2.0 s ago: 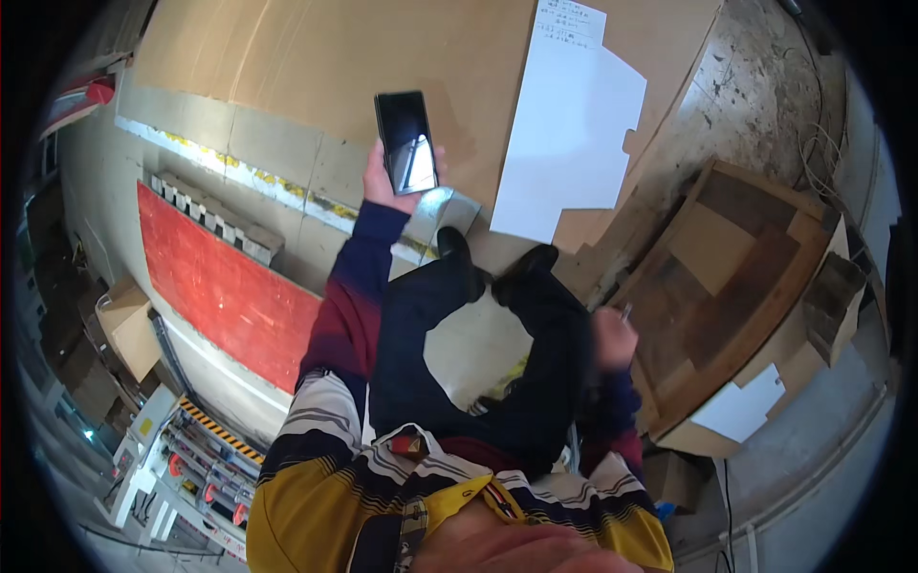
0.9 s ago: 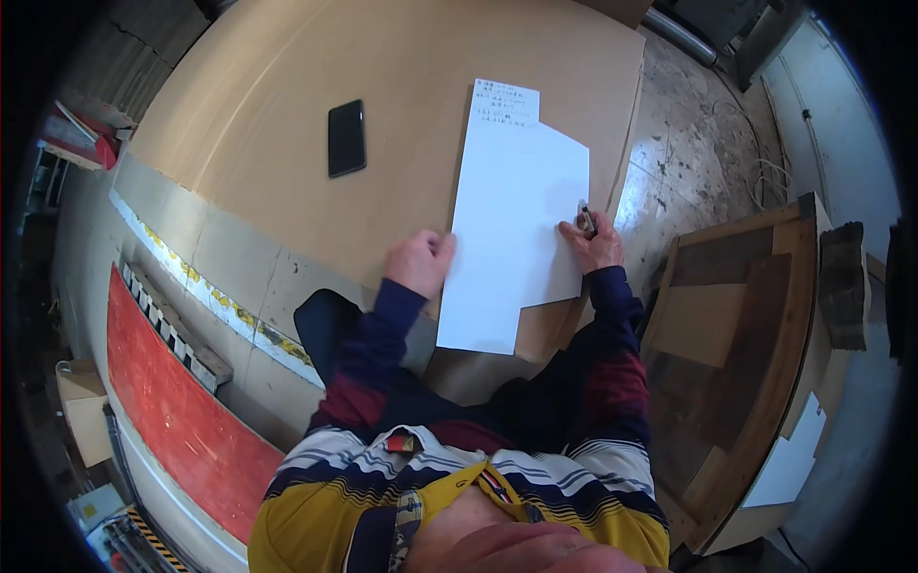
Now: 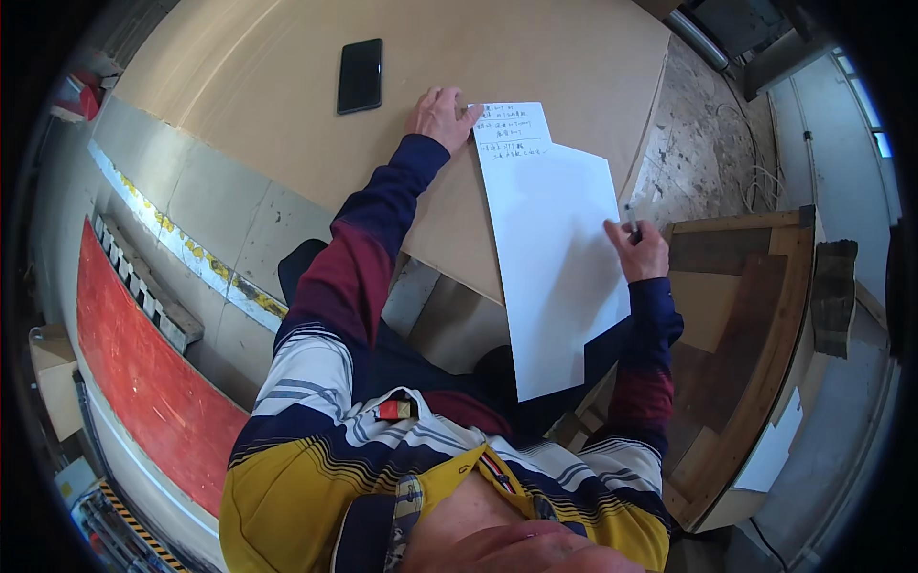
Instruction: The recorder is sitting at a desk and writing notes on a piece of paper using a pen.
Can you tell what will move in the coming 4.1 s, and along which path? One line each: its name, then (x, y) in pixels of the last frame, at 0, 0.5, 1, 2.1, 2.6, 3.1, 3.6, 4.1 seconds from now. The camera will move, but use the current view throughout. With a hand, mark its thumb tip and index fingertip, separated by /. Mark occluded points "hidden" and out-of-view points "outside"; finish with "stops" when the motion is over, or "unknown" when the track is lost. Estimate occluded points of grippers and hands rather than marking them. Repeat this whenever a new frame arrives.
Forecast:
black pen: (635, 232) (551, 120) (536, 92) (634, 141) (546, 164) (543, 150) (551, 153) (594, 173)
translucent pen cap: hidden (516, 135) (509, 98) (466, 117) (447, 113) (452, 116) (458, 118) (467, 122)
left hand: (478, 111)/(461, 104) (474, 113)/(469, 115) (492, 116)/(494, 115) (481, 115)/(463, 105) (473, 121)/(450, 108) (489, 113)/(473, 102) (477, 121)/(470, 108) (482, 124)/(471, 110)
right hand: (611, 226)/(626, 234) (556, 111)/(545, 132) (507, 102)/(514, 109) (625, 129)/(616, 121) (523, 166)/(538, 130) (514, 167)/(530, 123) (527, 170)/(544, 132) (568, 161)/(566, 155)

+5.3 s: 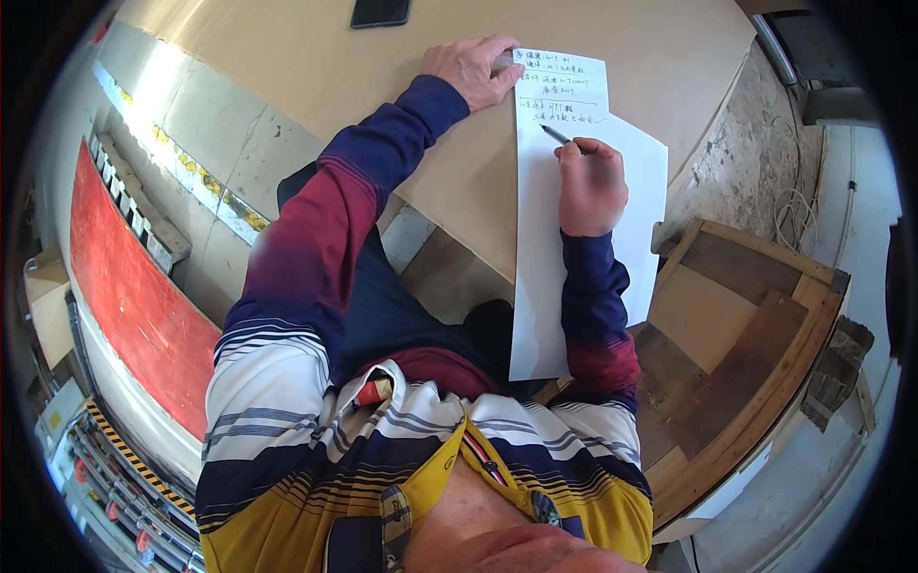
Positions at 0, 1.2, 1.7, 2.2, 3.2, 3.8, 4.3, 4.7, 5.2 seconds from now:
black pen: (572, 146) (550, 144) (557, 154) (592, 158) (635, 163) (643, 161) (674, 171) (610, 164) (583, 161)
right hand: (566, 150)/(576, 143) (546, 143)/(558, 138) (543, 149)/(552, 142) (579, 149)/(592, 146) (621, 154)/(632, 152) (634, 154)/(639, 148) (670, 157)/(671, 153) (594, 148)/(594, 148) (564, 147)/(569, 144)

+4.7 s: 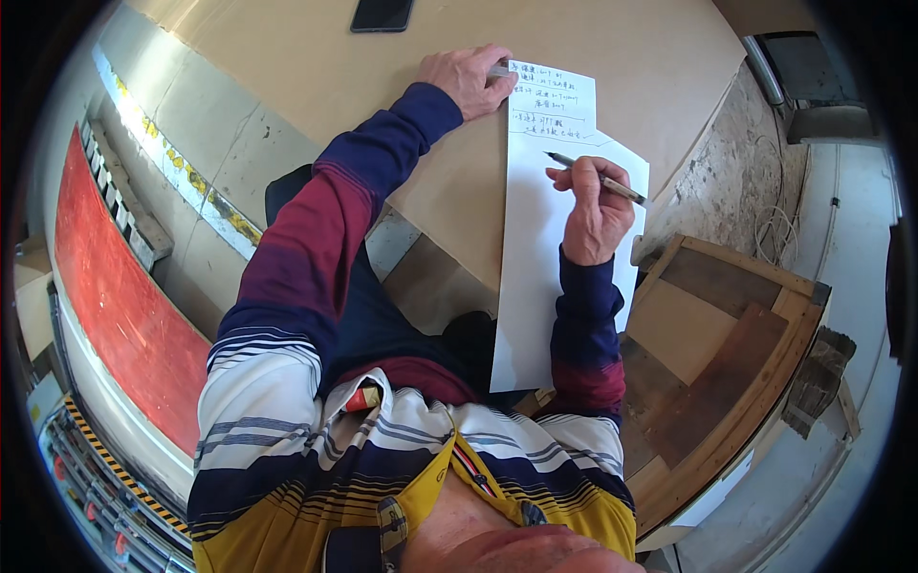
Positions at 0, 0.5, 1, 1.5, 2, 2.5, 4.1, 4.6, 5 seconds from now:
black pen: (597, 178) (570, 174) (575, 174) (580, 175) (568, 173) (568, 176) hidden (548, 169) (551, 169)
left hand: (512, 74)/(502, 59) (514, 73)/(504, 61) (510, 70)/(503, 58) (513, 98)/(509, 63) stops
right hand: (582, 161)/(581, 161) (552, 160)/(557, 158) (559, 158)/(562, 159) (563, 162)/(568, 160) (546, 161)/(557, 158) (548, 164)/(558, 160) unknown

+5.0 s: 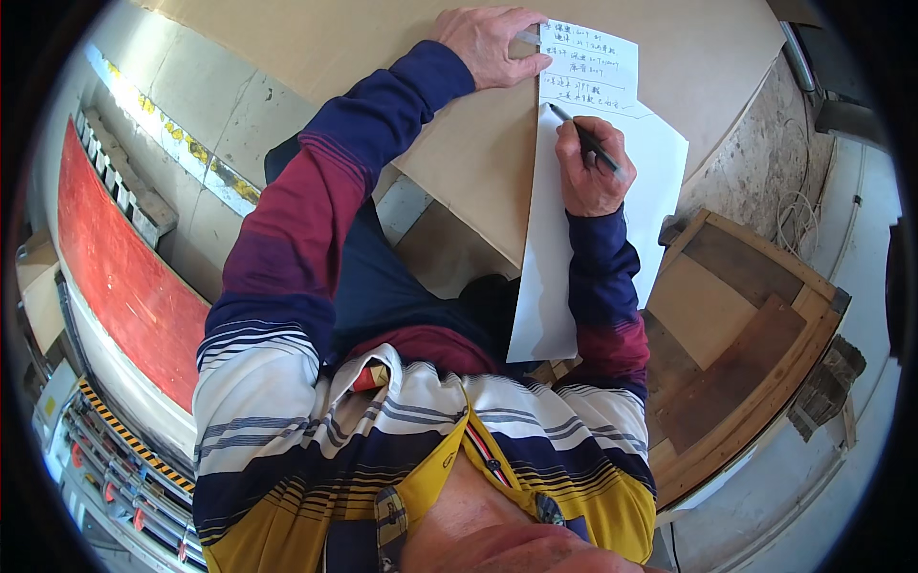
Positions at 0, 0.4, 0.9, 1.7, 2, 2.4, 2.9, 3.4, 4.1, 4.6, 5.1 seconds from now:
black pen: (585, 139) (587, 142) (591, 143) (585, 136) (587, 138) (590, 141) (590, 140) (620, 146) (639, 149) stops

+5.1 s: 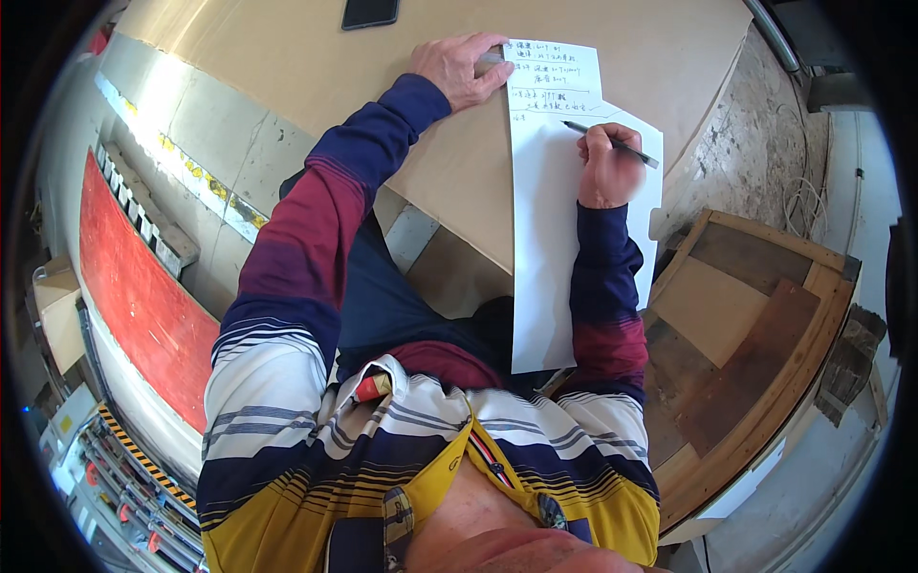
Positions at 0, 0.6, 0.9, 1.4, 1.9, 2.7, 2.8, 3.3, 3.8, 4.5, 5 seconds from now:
white die-cut paper with notes: (569, 196) (569, 196) (569, 196) (569, 196) (569, 196) (569, 196) (569, 196) (569, 196) (569, 196) (545, 203) (541, 198)
black pen: (611, 143) (609, 142) (610, 143) (610, 141) (609, 141) (686, 169) (694, 164) (694, 193) (673, 204) (656, 134) (633, 137)
translucent pen cap: (491, 59) (489, 55) (489, 56) (490, 56) (494, 56) (490, 56) (492, 56) (490, 56) (487, 56) (473, 37) (469, 34)
left hand: (510, 68)/(504, 42) (505, 64)/(499, 42) (505, 64)/(500, 41) (507, 63)/(502, 43) (509, 64)/(503, 43) (509, 67)/(502, 42) (508, 67)/(501, 42) (508, 66)/(503, 38) (506, 61)/(498, 40) (484, 36)/(468, 31) (482, 37)/(462, 33)
right hand: (598, 127)/(598, 130) (594, 128)/(596, 129) (595, 127)/(596, 128) (597, 126)/(597, 128) (600, 130)/(599, 131) (685, 157)/(680, 157) (689, 154)/(683, 149) (688, 180)/(690, 168) (669, 190)/(672, 177) (642, 121)/(639, 118) (617, 126)/(623, 123)

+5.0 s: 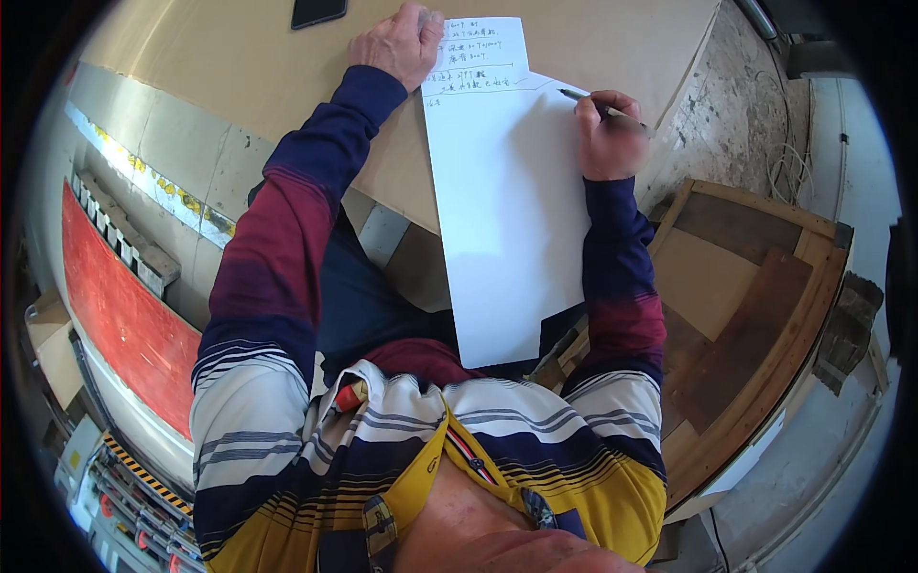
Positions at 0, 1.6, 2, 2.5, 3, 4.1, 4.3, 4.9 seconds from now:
right hand: (587, 99)/(594, 96) (583, 95)/(586, 92) (589, 97)/(592, 94) (585, 94)/(587, 93) (585, 94)/(588, 91) (594, 97)/(597, 94) (606, 96)/(609, 93) (596, 99)/(599, 98)

